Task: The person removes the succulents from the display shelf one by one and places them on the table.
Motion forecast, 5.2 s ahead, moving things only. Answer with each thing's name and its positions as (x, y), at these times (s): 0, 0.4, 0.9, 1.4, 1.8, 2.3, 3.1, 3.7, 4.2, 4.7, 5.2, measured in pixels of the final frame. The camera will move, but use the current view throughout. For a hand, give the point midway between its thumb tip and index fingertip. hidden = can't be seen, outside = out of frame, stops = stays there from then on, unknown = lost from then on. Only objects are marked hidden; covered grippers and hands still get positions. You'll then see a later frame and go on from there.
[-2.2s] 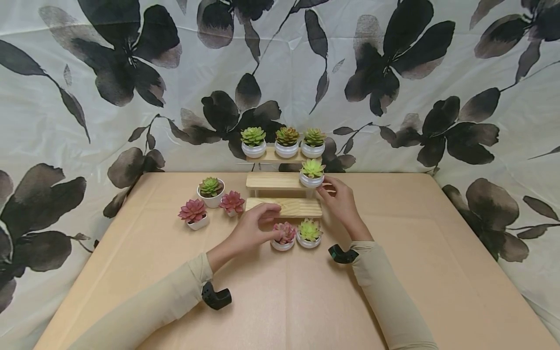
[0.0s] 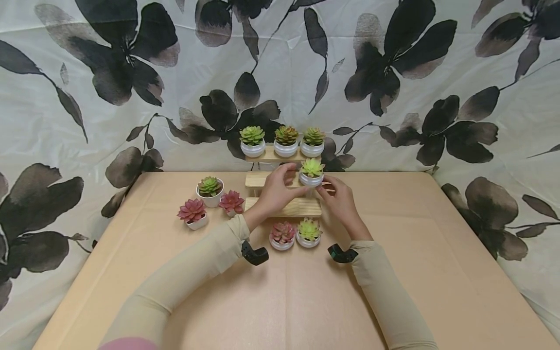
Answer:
lime green succulent in white pot: (312, 172) (311, 172) (311, 171) (312, 171) (311, 171) (308, 174) (296, 181) (284, 187) (277, 195) (269, 202) (264, 209)
left hand: (301, 175) (305, 173) (309, 173) (312, 174) (311, 174) (307, 175) (295, 183) (283, 190) (275, 199) (267, 204) (261, 212)

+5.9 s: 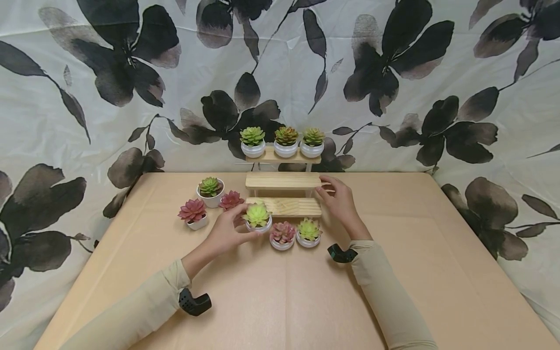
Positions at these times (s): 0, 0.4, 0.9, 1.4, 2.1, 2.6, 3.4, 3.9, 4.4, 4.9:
lime green succulent in white pot: (257, 218) (257, 226) (255, 231) stops
left hand: (254, 221) (255, 228) (253, 234) (252, 238) (250, 235) (247, 226) (243, 194) (246, 186) (249, 179) (251, 176)

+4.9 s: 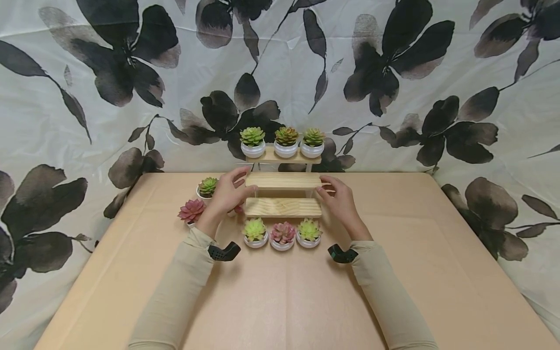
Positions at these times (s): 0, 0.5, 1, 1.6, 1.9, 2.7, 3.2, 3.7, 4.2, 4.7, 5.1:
small green succulent in white pot: (312, 143) (312, 143) (312, 143) (312, 143) (312, 143) (313, 143) (313, 143) (316, 142) (322, 145) (329, 151) (334, 154)
right hand: (317, 182) (317, 182) (322, 178) (321, 162) (319, 155) (311, 143) (309, 144) (313, 143) (320, 148) (327, 152) (332, 156)

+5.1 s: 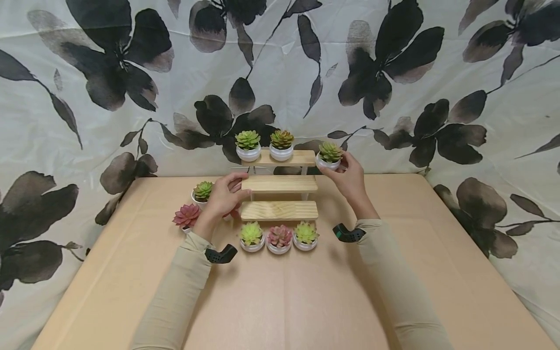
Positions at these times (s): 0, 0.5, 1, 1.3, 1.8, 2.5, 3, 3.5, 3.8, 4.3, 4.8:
small green succulent in white pot: (329, 157) (333, 165) (332, 174) (331, 181) (330, 189) (327, 195) stops
right hand: (327, 158) (331, 166) (332, 177) (330, 183) (329, 190) (325, 197) (325, 199) (326, 197) (327, 195) (329, 191) (332, 187)

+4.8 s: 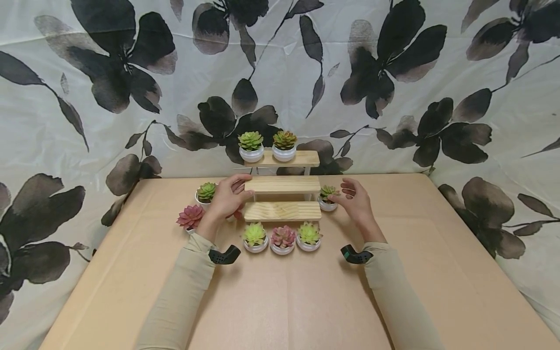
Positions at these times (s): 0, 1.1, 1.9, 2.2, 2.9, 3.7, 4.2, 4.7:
right hand: (335, 187) (317, 166) (306, 155) (301, 153) (289, 148) (282, 146) (283, 146) (290, 147)

